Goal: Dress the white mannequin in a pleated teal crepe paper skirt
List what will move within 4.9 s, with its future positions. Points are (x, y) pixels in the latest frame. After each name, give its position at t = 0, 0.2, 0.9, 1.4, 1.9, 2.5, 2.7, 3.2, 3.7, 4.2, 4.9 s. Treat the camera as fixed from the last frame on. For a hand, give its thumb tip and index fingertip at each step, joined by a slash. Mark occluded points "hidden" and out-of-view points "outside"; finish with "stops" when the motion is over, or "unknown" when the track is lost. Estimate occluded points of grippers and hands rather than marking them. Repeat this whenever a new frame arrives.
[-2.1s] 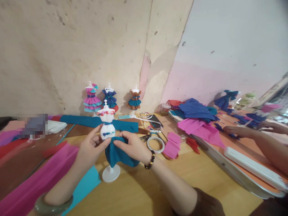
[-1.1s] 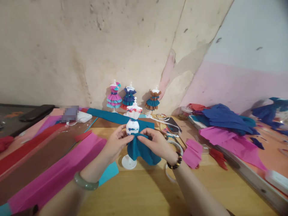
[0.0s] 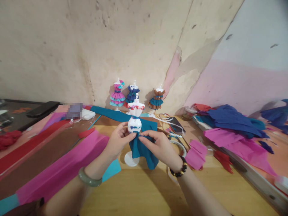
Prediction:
white miniature mannequin on stand: (135, 125) (135, 126) (137, 127) (138, 127) (138, 127) (139, 129) (138, 129) (135, 128) (130, 124) (122, 125) (123, 125)
pleated teal crepe paper skirt: (144, 151) (145, 152) (146, 152) (146, 152) (147, 153) (147, 153) (146, 153) (143, 153) (139, 146) (127, 142) (128, 142)
left hand: (137, 133)/(132, 126) (138, 134)/(133, 126) (139, 135)/(134, 126) (140, 136)/(136, 126) (140, 136)/(135, 126) (140, 137)/(137, 128) (141, 136)/(137, 129) (139, 134)/(133, 130) (135, 129)/(129, 128) (128, 126)/(124, 129) (128, 127)/(123, 129)
right hand: (140, 138)/(137, 139) (140, 138)/(137, 139) (140, 138)/(139, 140) (141, 137)/(141, 141) (142, 137)/(143, 141) (141, 137)/(146, 141) (140, 138)/(143, 142) (139, 139)/(141, 142) (140, 135)/(143, 130) (134, 147)/(127, 141) (129, 161)/(122, 159)

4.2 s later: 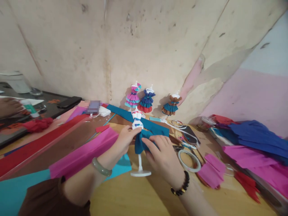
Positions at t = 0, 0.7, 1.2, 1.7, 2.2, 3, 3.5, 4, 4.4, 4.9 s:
white miniature mannequin on stand: (137, 125) (139, 125) (144, 126) (147, 127) (148, 127) stops
pleated teal crepe paper skirt: (141, 142) (143, 142) (145, 151) (151, 155) (152, 154) (153, 156) stops
left hand: (143, 127)/(139, 129) (144, 128)/(138, 129) (147, 132)/(142, 128) (150, 133)/(145, 128) (151, 137)/(147, 128) (150, 139)/(148, 128) (151, 144)/(150, 129) (150, 146)/(150, 129) (150, 139)/(150, 129) (151, 137)/(148, 128)
right hand: (148, 148)/(142, 141) (143, 160)/(137, 158) (145, 144)/(149, 152) (150, 142)/(151, 146) (150, 141)/(152, 143) (154, 138)/(153, 142) (151, 141)/(158, 140) (152, 142)/(157, 137) (151, 141)/(157, 137) (152, 139)/(155, 137)

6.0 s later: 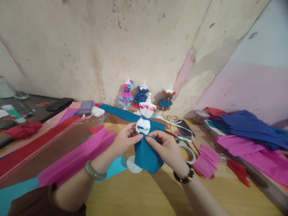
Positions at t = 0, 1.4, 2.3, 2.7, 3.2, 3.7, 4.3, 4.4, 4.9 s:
white miniature mannequin on stand: (143, 127) (144, 128) (135, 123) (132, 124) (131, 123) (134, 124) (145, 133) (144, 133) (142, 131)
pleated teal crepe paper skirt: (148, 155) (148, 156) (143, 142) (135, 142) (135, 141) (135, 143) (146, 157) (146, 157) (144, 157)
left hand: (145, 136)/(143, 126) (146, 136)/(143, 125) (140, 127)/(135, 126) (137, 128)/(133, 128) (135, 127)/(132, 127) (136, 128)/(134, 127) (147, 139)/(145, 132) (145, 137)/(145, 131) (145, 140)/(143, 130)
right hand: (146, 138)/(147, 140) (147, 137)/(149, 139) (143, 147)/(145, 131) (143, 149)/(136, 149) (142, 150)/(133, 147) (133, 164)/(131, 150) (146, 143)/(147, 136) (146, 142)/(146, 138) (144, 143)/(144, 137)

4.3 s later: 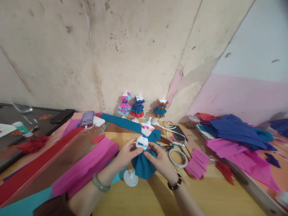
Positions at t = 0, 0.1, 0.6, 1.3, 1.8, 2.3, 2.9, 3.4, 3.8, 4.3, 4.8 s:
white miniature mannequin on stand: (142, 143) (142, 143) (140, 142) (135, 139) (136, 132) (138, 132) (139, 133) (140, 134) stops
pleated teal crepe paper skirt: (144, 164) (144, 165) (142, 164) (140, 162) (141, 154) (141, 153) (144, 157) (145, 157) stops
left hand: (144, 149)/(143, 141) (143, 147)/(142, 140) (143, 150)/(141, 140) (138, 147)/(136, 139) (139, 138)/(138, 134) (139, 138)/(139, 136) (140, 139)/(140, 135) (142, 140)/(142, 134) (142, 141)/(143, 136) stops
right hand: (144, 152)/(144, 145) (144, 151)/(144, 147) (142, 152)/(142, 146) (140, 149)/(142, 152) (143, 142)/(143, 144) (143, 141)/(142, 145) (144, 141)/(143, 145) stops

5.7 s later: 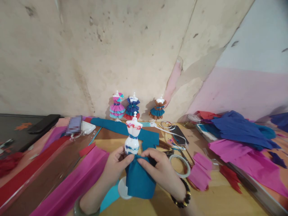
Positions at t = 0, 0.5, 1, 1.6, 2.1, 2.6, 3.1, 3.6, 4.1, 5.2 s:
white miniature mannequin on stand: (131, 146) (133, 147) (133, 148) (133, 147) (135, 148) (134, 150) (133, 150) (129, 145) (124, 143) (130, 149)
pleated teal crepe paper skirt: (140, 178) (141, 179) (139, 183) (140, 182) (141, 181) (141, 181) (140, 182) (136, 169) (128, 165) (130, 183)
left hand: (135, 155)/(134, 151) (136, 158)/(136, 152) (135, 159)/(136, 149) (135, 158)/(137, 149) (137, 160)/(138, 147) (136, 161)/(137, 151) (137, 159)/(136, 152) (134, 152)/(132, 150) (129, 148)/(127, 148) (131, 161)/(134, 147)
right hand: (139, 160)/(140, 162) (140, 159)/(140, 161) (138, 165)/(135, 167) (139, 161)/(137, 164) (140, 160)/(140, 162) (140, 160)/(139, 165) (138, 162)/(138, 167) (136, 170)/(137, 157) (131, 176)/(127, 178) (136, 162)/(135, 164)

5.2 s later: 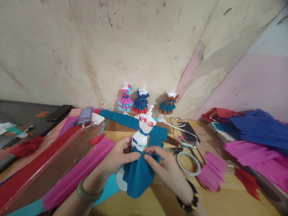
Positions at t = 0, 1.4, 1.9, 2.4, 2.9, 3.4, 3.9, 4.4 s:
white miniature mannequin on stand: (140, 142) (143, 144) (144, 144) (145, 144) (150, 146) (155, 147) (170, 132) (169, 132)
pleated teal crepe paper skirt: (139, 174) (145, 179) (145, 178) (145, 175) (149, 179) (152, 184) (163, 155) (157, 152)
left hand: (140, 154)/(143, 140) (145, 158)/(147, 141) (145, 156)/(149, 141) (146, 155)/(149, 136) (147, 156)/(142, 133) (136, 138)/(139, 135) (142, 147)/(132, 130) (145, 148)/(133, 131)
right hand: (145, 155)/(144, 156) (146, 156)/(148, 160) (147, 154)/(149, 161) (148, 152)/(151, 157) (149, 154)/(145, 149) (155, 156)/(148, 151) (167, 136)/(166, 131) (164, 136)/(162, 133)

